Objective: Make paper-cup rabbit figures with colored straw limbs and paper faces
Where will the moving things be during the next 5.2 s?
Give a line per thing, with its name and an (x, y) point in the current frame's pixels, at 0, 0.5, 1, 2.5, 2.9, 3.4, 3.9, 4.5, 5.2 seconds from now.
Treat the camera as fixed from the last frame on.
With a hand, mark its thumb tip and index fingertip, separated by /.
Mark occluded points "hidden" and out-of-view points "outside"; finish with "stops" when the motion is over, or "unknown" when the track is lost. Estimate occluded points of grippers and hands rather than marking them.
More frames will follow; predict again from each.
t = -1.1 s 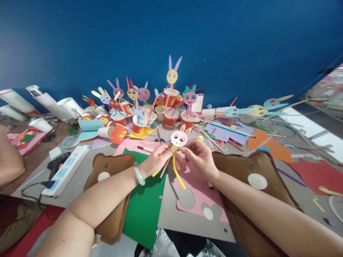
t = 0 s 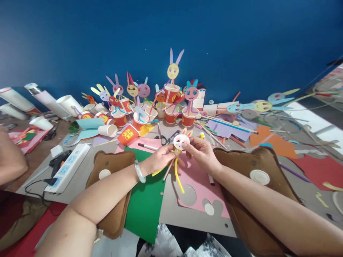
left hand: (184, 152)/(187, 152) (183, 151)/(180, 157) (180, 153)/(180, 158) (181, 152)/(179, 152) (184, 156)/(183, 153) (180, 149)/(177, 144) (176, 144)/(175, 144) (177, 146)/(178, 144) (177, 146)/(172, 148)
right hand: (182, 143)/(183, 147) (180, 147)/(182, 146) (186, 158)/(182, 158) (180, 148)/(181, 150) (181, 145)/(186, 153) (175, 152)/(179, 150) (173, 155)/(178, 155) (174, 154)/(178, 158) (174, 154)/(179, 161)

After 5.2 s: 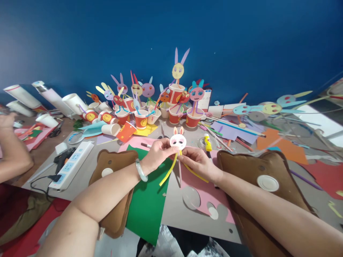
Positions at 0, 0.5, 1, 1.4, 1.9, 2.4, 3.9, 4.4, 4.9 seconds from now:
left hand: (182, 147)/(175, 149) (176, 141)/(173, 147) (176, 140)/(172, 148) (175, 140)/(174, 146) (176, 144)/(172, 148) (175, 145)/(172, 150) (175, 146)/(171, 151) (175, 141)/(173, 149) (176, 143)/(172, 150)

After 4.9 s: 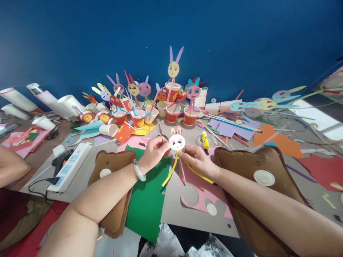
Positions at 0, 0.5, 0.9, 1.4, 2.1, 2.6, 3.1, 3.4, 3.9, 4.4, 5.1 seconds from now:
white paper rabbit with yellow and pink straws: (178, 151) (179, 149) (179, 149) (179, 149) (179, 149) (179, 149) (179, 149) (177, 148) (183, 141) (186, 138) (200, 131)
left hand: (173, 141)/(169, 148) (174, 145)/(171, 149) (174, 145)/(171, 149) (173, 145)/(170, 149) (174, 145)/(170, 150) (174, 146)/(170, 149) (174, 145)/(170, 149) (173, 143)/(168, 147) (187, 160)/(179, 163) (185, 155)/(178, 159) (159, 139)/(156, 140)
right hand: (177, 152)/(182, 161) (178, 150)/(182, 158) (178, 150)/(181, 158) (177, 151)/(183, 158) (178, 151)/(182, 158) (177, 151)/(182, 158) (178, 151)/(180, 158) (177, 151)/(182, 161) (181, 145)/(183, 152) (180, 145)/(181, 152) (191, 134)/(191, 141)

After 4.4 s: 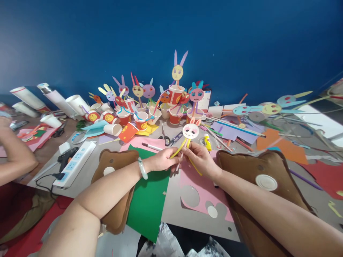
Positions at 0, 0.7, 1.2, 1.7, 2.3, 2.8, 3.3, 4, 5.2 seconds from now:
white paper rabbit with yellow and pink straws: (188, 140) (202, 134) (201, 133) (203, 134) (259, 117) (208, 145) (198, 146) (192, 152) (194, 140)
red paper cup with yellow emblem: (128, 132) (128, 132) (127, 128) (137, 134) (190, 145) (190, 155) stops
left hand: (187, 157)/(180, 160) (162, 139)/(159, 141) (131, 132)/(126, 128) (143, 142)/(139, 134) (192, 158)/(189, 133) (190, 171)/(192, 143) (190, 142)/(196, 152) (195, 145)/(197, 150) (197, 166)/(198, 152)
right hand: (182, 147)/(183, 153) (193, 136)/(194, 143) (192, 138)/(192, 143) (191, 139)/(192, 143) (228, 128)/(227, 133) (197, 149)/(194, 153) (193, 151)/(189, 152) (191, 153)/(186, 153) (187, 149)/(189, 151)

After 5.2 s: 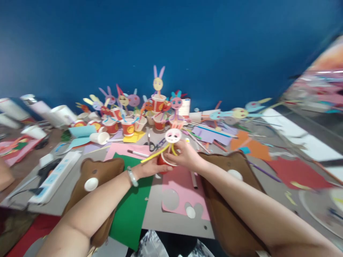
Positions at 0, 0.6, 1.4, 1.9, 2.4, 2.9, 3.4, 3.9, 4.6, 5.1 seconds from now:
white paper rabbit with yellow and pink straws: (171, 143) (179, 146) (186, 161) (193, 176) (195, 175) (196, 176) (194, 177) (190, 177) (184, 148) (185, 139)
red paper cup with yellow emblem: (167, 159) (166, 159) (156, 152) (158, 157) (158, 160) (158, 160) (158, 161) (158, 161) (162, 158) (166, 156)
left hand: (173, 168)/(175, 155) (171, 165)/(171, 152) (163, 164)/(162, 141) (163, 169)/(166, 144) (162, 174)/(168, 147) (162, 174)/(168, 148) (164, 174)/(169, 148) (165, 173)/(170, 151) (165, 163)/(160, 147) (160, 148)/(156, 153)
right hand: (165, 153)/(167, 154) (168, 147)/(166, 148) (169, 151)/(164, 153) (168, 157)/(168, 166) (168, 158)/(165, 165) (165, 157)/(165, 164) (166, 158)/(166, 164) (162, 160)/(161, 165) (164, 153)/(165, 151) (165, 147)/(168, 140)

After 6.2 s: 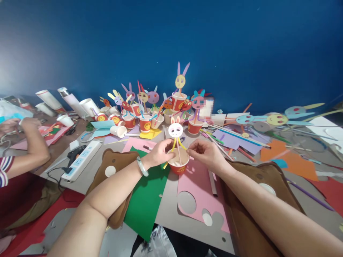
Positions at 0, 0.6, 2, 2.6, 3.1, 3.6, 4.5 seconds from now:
white paper rabbit with yellow and pink straws: (176, 139) (169, 143) (166, 145) (164, 149) (167, 150) (166, 147) (164, 145)
left hand: (179, 155)/(180, 147) (185, 151)/(181, 150) (182, 153)/(178, 151) (175, 155)/(179, 151) (180, 156)/(181, 154) (178, 155)/(176, 153) (176, 152)/(175, 152)
right hand: (185, 150)/(190, 150) (181, 154)/(186, 151) (188, 154)/(185, 153) (186, 150)/(185, 151) (187, 149)/(184, 150) (186, 148)/(184, 151) (183, 151)/(181, 152)

